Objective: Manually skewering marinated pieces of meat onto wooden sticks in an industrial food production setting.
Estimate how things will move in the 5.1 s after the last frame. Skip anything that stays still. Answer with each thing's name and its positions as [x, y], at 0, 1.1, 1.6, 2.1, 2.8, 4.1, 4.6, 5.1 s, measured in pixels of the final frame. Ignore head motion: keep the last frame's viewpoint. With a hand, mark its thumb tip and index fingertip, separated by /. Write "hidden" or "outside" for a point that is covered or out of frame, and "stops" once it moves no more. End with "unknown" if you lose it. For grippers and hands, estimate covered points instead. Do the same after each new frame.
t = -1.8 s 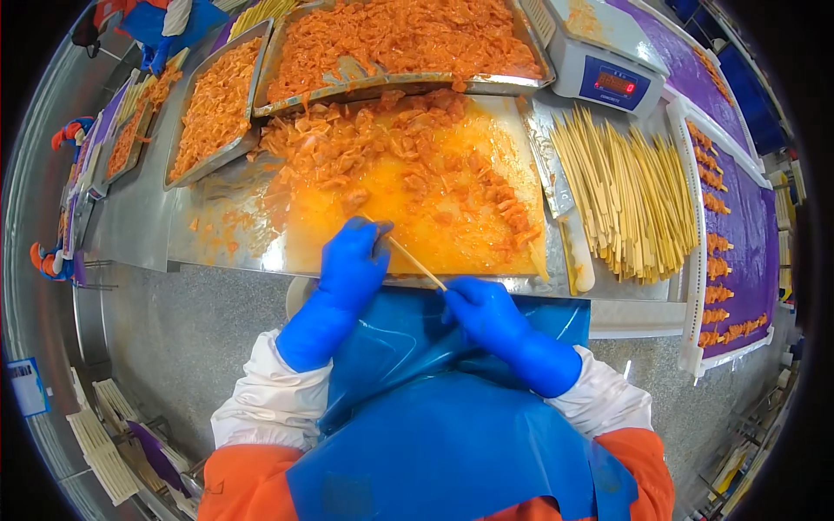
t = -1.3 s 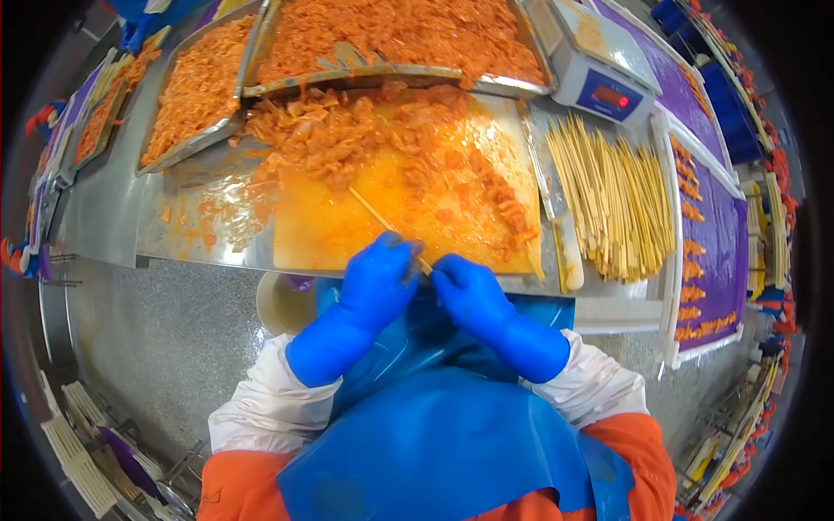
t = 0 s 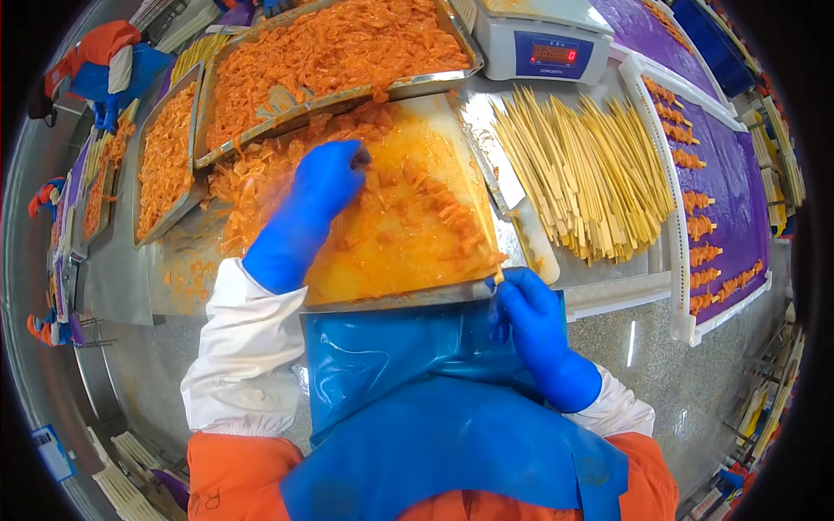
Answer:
wooden skewer: [474, 242] [366, 280] [359, 281] [355, 281] [354, 272] [434, 241] [415, 268] [427, 277]
marinated meat piece: [493, 260] [403, 304] [395, 304] [384, 301] [376, 294] [454, 267] [439, 293] [454, 305]
marinated meat piece: [361, 162] [310, 244] [305, 250] [307, 251] [312, 245] [402, 194] [379, 235] [394, 245]
left hand: [356, 164]/[360, 150] [305, 252]/[306, 232] [298, 256]/[305, 242] [302, 258]/[306, 244] [298, 252]/[300, 233] [344, 207]/[354, 190] [316, 262]/[315, 247] [345, 230]/[356, 218]
right hand: [499, 286]/[489, 287] [428, 317]/[427, 312] [417, 319]/[417, 314] [410, 318]/[410, 313] [401, 307]/[402, 304] [461, 295]/[458, 295] [460, 311]/[458, 310] [472, 323]/[467, 320]

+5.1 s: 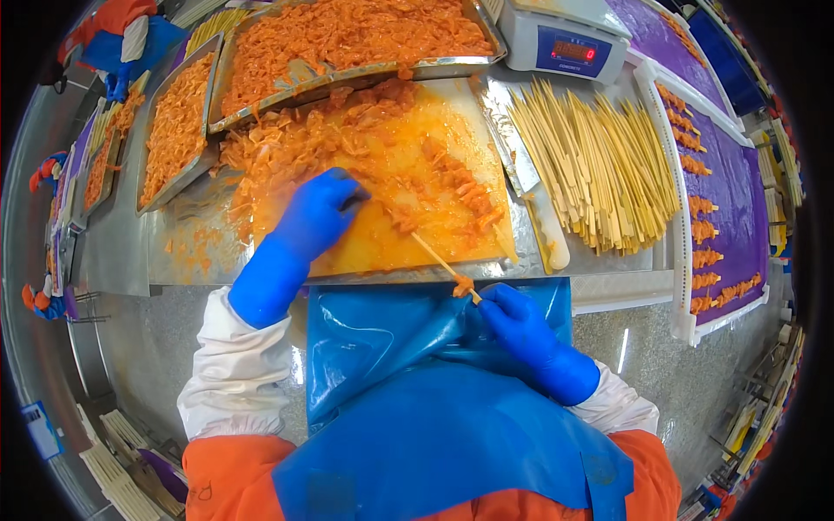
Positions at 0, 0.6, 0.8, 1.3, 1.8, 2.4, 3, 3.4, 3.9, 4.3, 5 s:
wooden skewer: [437, 257] [414, 258] [404, 255] [394, 248] [390, 246] [370, 232] [355, 209] [360, 203] [406, 219] [416, 235] [432, 234]
marinated meat piece: [463, 287] [437, 281] [428, 280] [418, 271] [413, 269] [391, 259] [372, 230] [383, 232] [436, 255] [449, 273] [459, 270]
marinated meat piece: [405, 223] [380, 223] [370, 225] [360, 216] [355, 214] [342, 203] [366, 218] [375, 221] [428, 243] [442, 260] [452, 257]
marinated meat piece: hidden hidden hidden [331, 193] [337, 200] [332, 196] [359, 212] [366, 212] [418, 233] [429, 252] [440, 247]
left hand: [357, 205]/[368, 194] [346, 198]/[348, 187] [341, 194]/[345, 186] [328, 193]/[334, 179] [335, 206]/[340, 188] [331, 203]/[338, 187] [355, 218]/[363, 203] [323, 218]/[327, 190] [364, 177]/[371, 167] [359, 190]/[372, 180] [347, 130]/[342, 119]
right hand: [480, 305]/[475, 302] [459, 299]/[456, 296] [450, 297]/[448, 295] [439, 290]/[438, 287] [431, 288]/[433, 287] [407, 272]/[410, 273] [389, 247]/[393, 252] [407, 256]/[408, 260] [454, 274]/[453, 273] [468, 293]/[465, 292] [474, 295]/[470, 296]

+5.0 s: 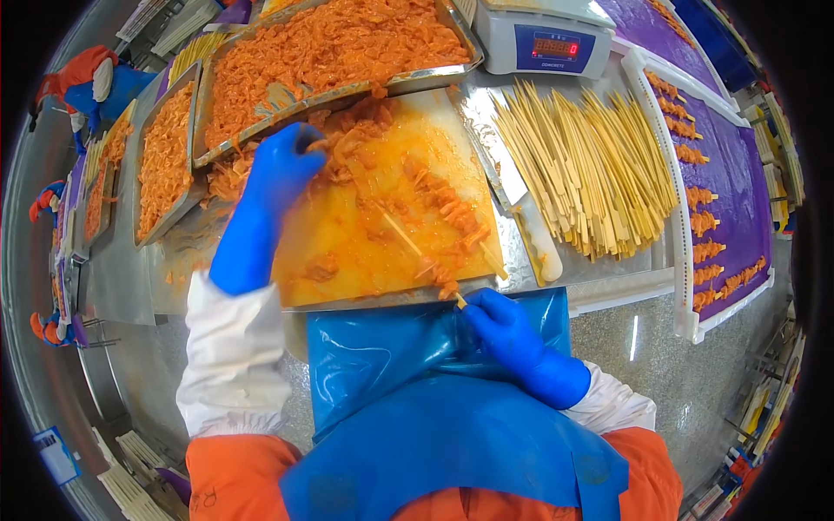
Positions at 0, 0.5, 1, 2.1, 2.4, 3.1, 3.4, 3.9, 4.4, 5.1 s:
wooden skewer: [418, 254] [407, 260] [411, 264] [382, 266] [380, 267] [380, 270] [372, 291] stops
marinated meat piece: [448, 288] [437, 293] [439, 294] [415, 292] [413, 293] [409, 297] [406, 314] [409, 308] [405, 309] [402, 310]
marinated meat piece: [440, 276] [429, 280] [432, 282] [405, 282] [403, 283] [402, 286] [394, 303] [399, 297] [395, 299] [392, 301]
marinated meat piece: [427, 267] [415, 272] [418, 274] [391, 276] [389, 278] [386, 279] [378, 299] [383, 293] [380, 295] [376, 296]
marinated meat piece: hidden hidden [358, 126] [338, 228] [334, 235] [343, 241] [332, 268] [340, 262] [337, 265] [334, 266]
left hand: [325, 156]/[319, 145] [318, 199]/[322, 186] [348, 139]/[357, 121] [332, 237]/[340, 222] [321, 238]/[325, 220] [314, 267]/[319, 248] [278, 229]/[274, 216] [297, 264]/[299, 251] [301, 259]/[294, 254] [304, 251]/[308, 237]
right hand: [465, 312]/[461, 313] [456, 313]/[454, 317] [459, 314]/[456, 316] [439, 310]/[439, 306] [436, 309]/[436, 305] [430, 315]/[430, 311] [428, 325]/[427, 321] [430, 322]/[431, 318] [427, 324]/[426, 321] [424, 325]/[423, 322]

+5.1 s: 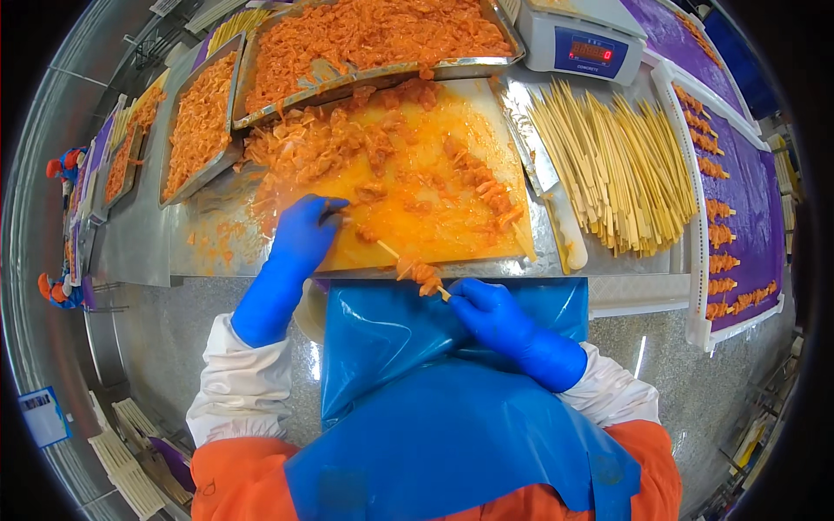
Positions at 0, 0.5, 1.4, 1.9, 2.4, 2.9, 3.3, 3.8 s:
wooden skewer: [401, 259] [389, 252] [392, 241] [423, 248] [411, 264] [427, 254] [452, 237] [418, 269]
marinated meat piece: [430, 284] [417, 278] [419, 264] [459, 279] [441, 288] [457, 281] [482, 271] [456, 297]
marinated meat piece: [421, 274] [409, 267] [410, 254] [450, 267] [432, 277] [447, 271] [474, 257] [446, 286]
marinated meat piece: [407, 267] [394, 261] [399, 249] [435, 259] [418, 271] [432, 264] [461, 247] [431, 278]
marinated meat piece: [367, 233] [358, 228] [385, 234] [421, 246] [405, 257] [420, 249] [449, 230] [416, 268]
marinated meat piece: hidden hidden hidden hidden hidden [398, 109] [386, 183] [365, 230]
left hand: [338, 217]/[344, 204] [342, 223]/[345, 213] [333, 220]/[335, 198] [333, 214]/[339, 195] [408, 112]/[412, 94] [394, 121]/[403, 110] [373, 183]/[387, 166] [360, 237]/[374, 221]
right hand: [451, 300]/[449, 298] [438, 292]/[444, 295] [438, 282]/[439, 279] [477, 295]/[474, 294] [463, 302]/[459, 302] [477, 299]/[473, 298] [498, 294]/[492, 293] [476, 312]/[473, 308]

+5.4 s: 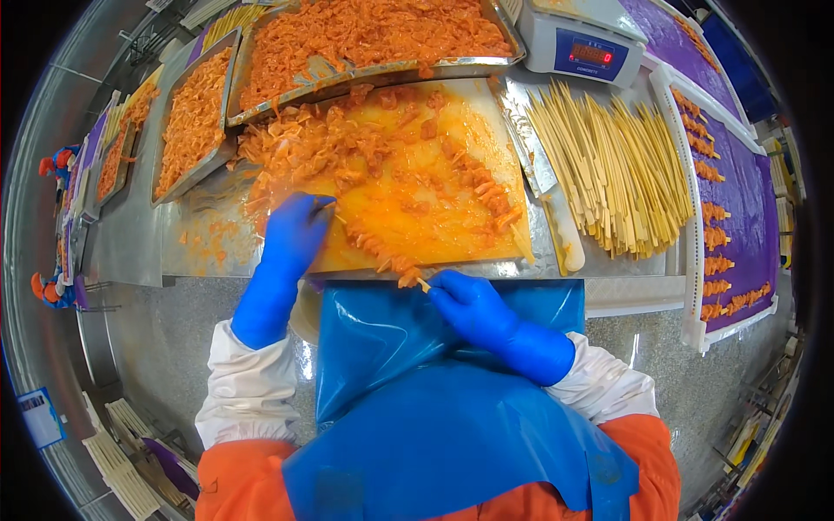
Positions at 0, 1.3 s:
marinated meat piece: [409, 276] [393, 266]
marinated meat piece: [400, 266] [385, 255]
marinated meat piece: [387, 259] [373, 247]
right hand: [430, 292]/[429, 289] [412, 281]/[417, 280]

